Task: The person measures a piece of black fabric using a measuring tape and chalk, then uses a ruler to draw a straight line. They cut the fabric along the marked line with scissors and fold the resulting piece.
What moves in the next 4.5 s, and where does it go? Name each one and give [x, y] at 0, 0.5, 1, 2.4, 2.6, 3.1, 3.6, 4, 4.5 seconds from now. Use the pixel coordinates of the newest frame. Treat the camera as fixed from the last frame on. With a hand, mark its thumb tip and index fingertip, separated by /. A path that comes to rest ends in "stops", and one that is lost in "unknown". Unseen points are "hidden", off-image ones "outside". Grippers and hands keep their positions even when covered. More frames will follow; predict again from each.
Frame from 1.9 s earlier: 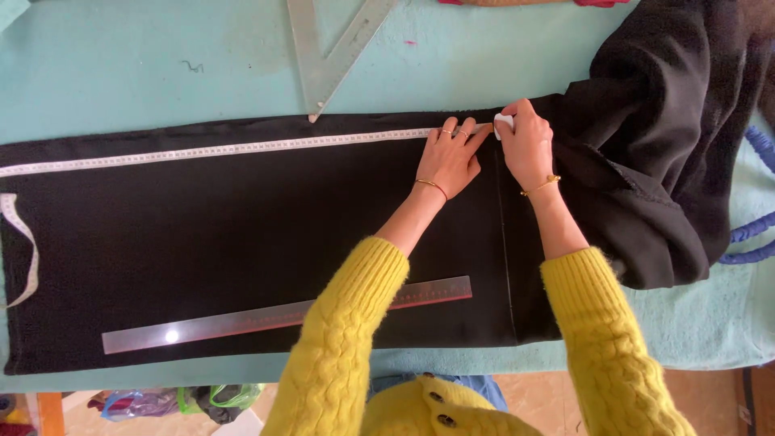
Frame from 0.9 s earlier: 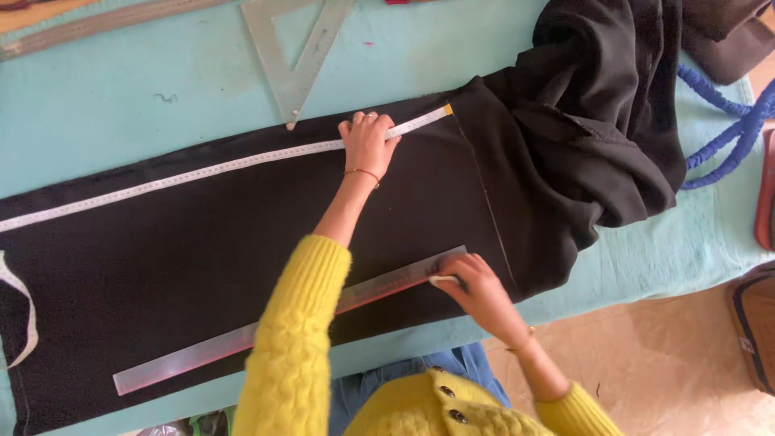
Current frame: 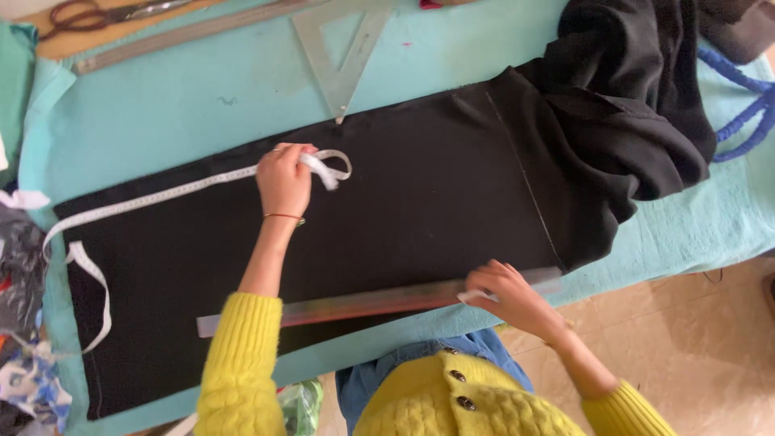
white measuring tape: [194, 187] [187, 191] [213, 183] stops
white tailor's chalk: [475, 296] [610, 307] [564, 318] [598, 277] [590, 218] [599, 161] [512, 97] [524, 137] [567, 309]
clear ruler with red edge: [381, 302] [535, 196] [510, 195] [526, 228] [527, 228] [522, 221] [520, 214] [527, 223] [528, 216]
left hand: [303, 157]/[311, 150] [248, 116]/[261, 122] [368, 113]/[383, 87] [509, 165]/[497, 125] [509, 166]/[497, 126] [510, 165]/[498, 127] [507, 170]/[496, 119] [509, 174]/[494, 121] [511, 168]/[498, 115]
right hand: [464, 301]/[474, 296] [604, 309]/[603, 316] [559, 319]/[555, 323] [582, 277]/[592, 277] [582, 229]/[586, 219] [589, 171]/[597, 158] [513, 102]/[513, 94] [530, 133]/[530, 142] [571, 316]/[566, 318]

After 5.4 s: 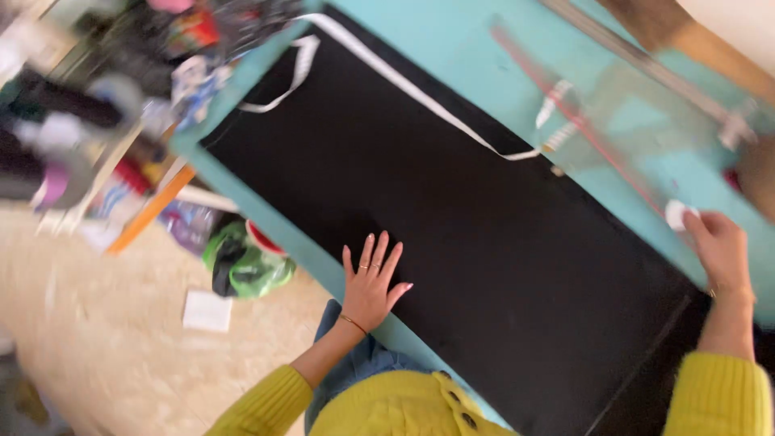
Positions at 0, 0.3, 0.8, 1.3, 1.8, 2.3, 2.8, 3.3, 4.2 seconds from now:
white measuring tape: [418, 96] [418, 96] [400, 71] [378, 59] [459, 76] [594, 57] [633, 180] stops
white tailor's chalk: [678, 216] [677, 199] stops
large scissors with dark red handles: outside outside outside outside outside outside outside outside [414, 91]
left hand: [412, 285]/[401, 245] [366, 266]/[347, 234] [272, 133]/[260, 109] [333, 92]/[326, 90] [458, 85]/[459, 82] [462, 21]/[469, 12] outside outside [445, 43]/[435, 99]
right hand: [682, 214]/[682, 222] [669, 199]/[697, 191] [525, 194]/[534, 176] [482, 141]/[508, 114] [454, 110]/[457, 103] [667, 15]/[650, 17] [536, 123]/[553, 95] [558, 100]/[577, 76] [420, 193]/[406, 177]

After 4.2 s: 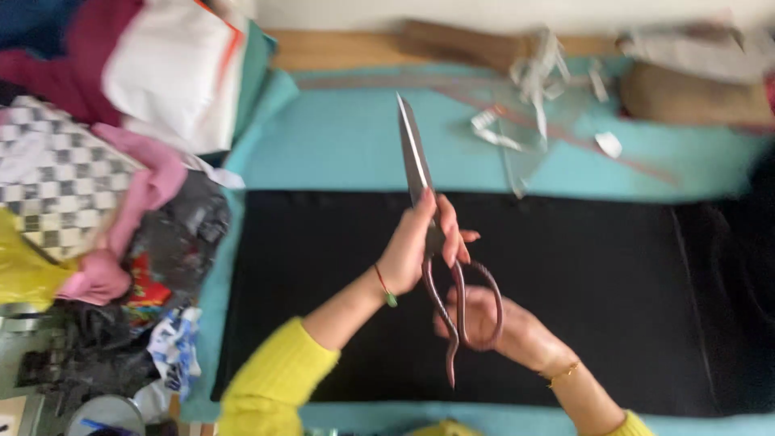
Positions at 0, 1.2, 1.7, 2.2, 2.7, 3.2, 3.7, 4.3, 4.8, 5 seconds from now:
large scissors with dark red handles: [436, 242] outside outside outside outside outside outside outside [756, 402] [729, 399]
left hand: [426, 190]/[446, 230] outside/[716, 416] [721, 422]/[711, 406] [722, 431]/[720, 418] [725, 430]/[726, 421] [725, 427]/[726, 419] [711, 417]/[711, 418] [704, 407]/[711, 418] [696, 409]/[707, 422] [697, 406]/[708, 420]
right hand: [483, 305]/[450, 294] outside outside outside outside outside outside outside [742, 409]/[723, 432] [724, 408]/[709, 430]

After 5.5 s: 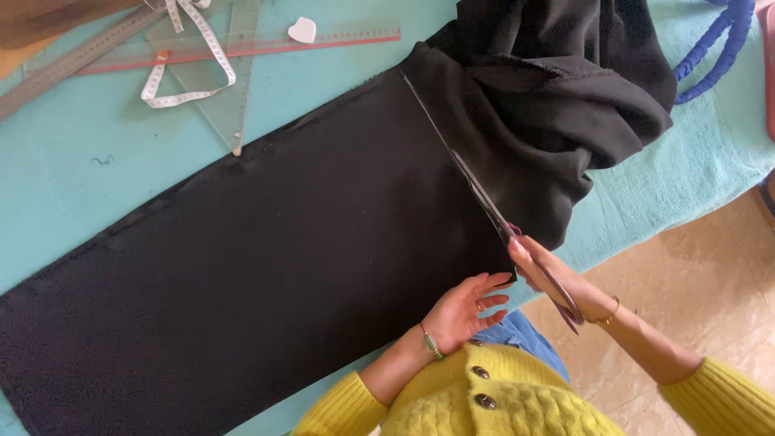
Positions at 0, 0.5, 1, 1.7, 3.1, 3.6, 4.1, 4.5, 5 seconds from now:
large scissors with dark red handles: [509, 234] [500, 217] [482, 187] [461, 155] [448, 133] [447, 130] [532, 138] [547, 197] [304, 419]
bunched black fabric: [559, 99] [559, 99] [559, 99] [559, 99] [559, 99] [559, 99] [566, 52] [534, 72] hidden
left hand: [484, 275]/[505, 276] [484, 276]/[510, 281] [418, 130]/[410, 98] [418, 115]/[403, 81] [421, 115]/[399, 78] [422, 114]/[400, 78] [423, 115]/[399, 79] [406, 210]/[374, 178] outside
right hand: [511, 241]/[512, 260] [499, 223]/[504, 247] [482, 189]/[478, 214] [462, 157]/[460, 189] [441, 134]/[451, 163] [439, 131]/[452, 164] [532, 135]/[510, 163] [552, 207]/[528, 218] outside/[301, 412]

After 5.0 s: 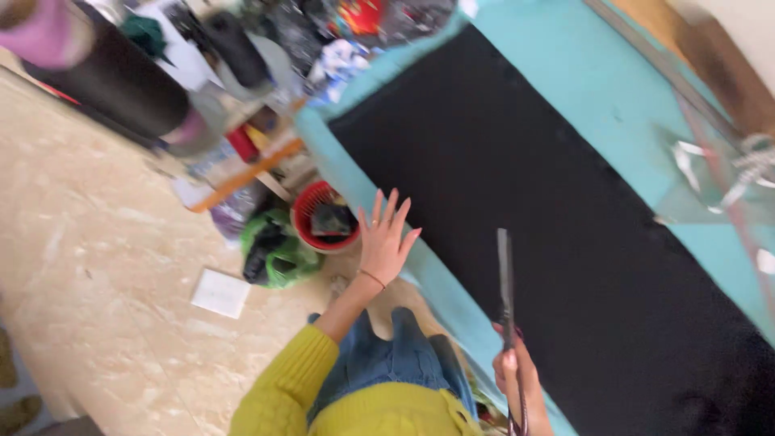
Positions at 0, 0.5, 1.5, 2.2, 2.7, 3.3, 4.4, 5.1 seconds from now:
large scissors with dark red handles: [509, 337] [340, 222] [289, 159] [303, 163] [299, 154] [317, 136] [339, 113] [364, 97]
left hand: [420, 231]/[410, 202] [315, 131]/[317, 118] [343, 118]/[334, 128] [350, 135]/[342, 139] [349, 136]/[343, 140] [346, 133]/[342, 138] [345, 133]/[342, 139] [339, 130]/[336, 138]
right hand: [508, 353]/[493, 326] [344, 214]/[329, 258] [299, 155]/[271, 163] [292, 158]/[298, 172] [291, 149]/[280, 162] [312, 130]/[296, 143] [338, 101]/[321, 123] [361, 85]/[343, 108]

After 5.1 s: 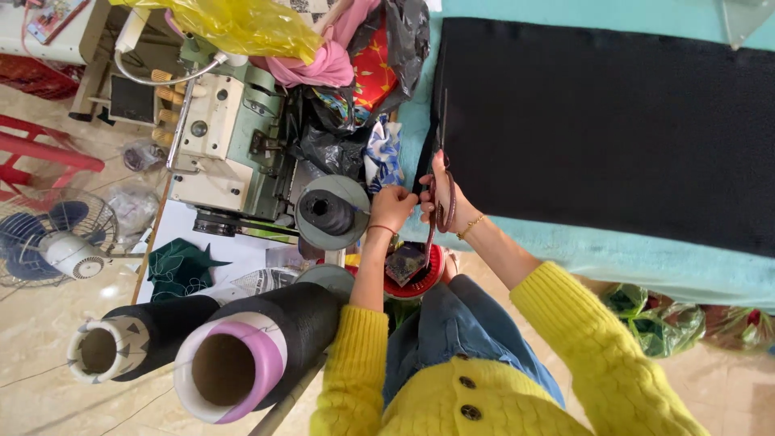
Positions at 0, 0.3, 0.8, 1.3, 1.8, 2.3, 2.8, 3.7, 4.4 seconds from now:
large scissors with dark red handles: [441, 157] [441, 157] [447, 131] [451, 124] [450, 99] [452, 101] [455, 94] [455, 77] [456, 68]
thin black fabric strip: [427, 145] [429, 140] [431, 135] [433, 131] [430, 128] [432, 129] [438, 107] [437, 114] [436, 106]
left hand: [415, 199]/[414, 206] [416, 198]/[414, 208] [419, 203]/[412, 211] [420, 204]/[411, 213] [421, 204]/[412, 211] [420, 203]/[411, 208] [443, 97]/[435, 85] [439, 102]/[433, 100] [438, 97]/[433, 96]
right hand: [438, 151]/[421, 181] [434, 151]/[423, 180] [444, 122]/[427, 154] [447, 116]/[436, 148] [451, 86]/[432, 121] [451, 91]/[436, 123] [454, 88]/[440, 122] [453, 68]/[440, 101] [453, 58]/[443, 93]

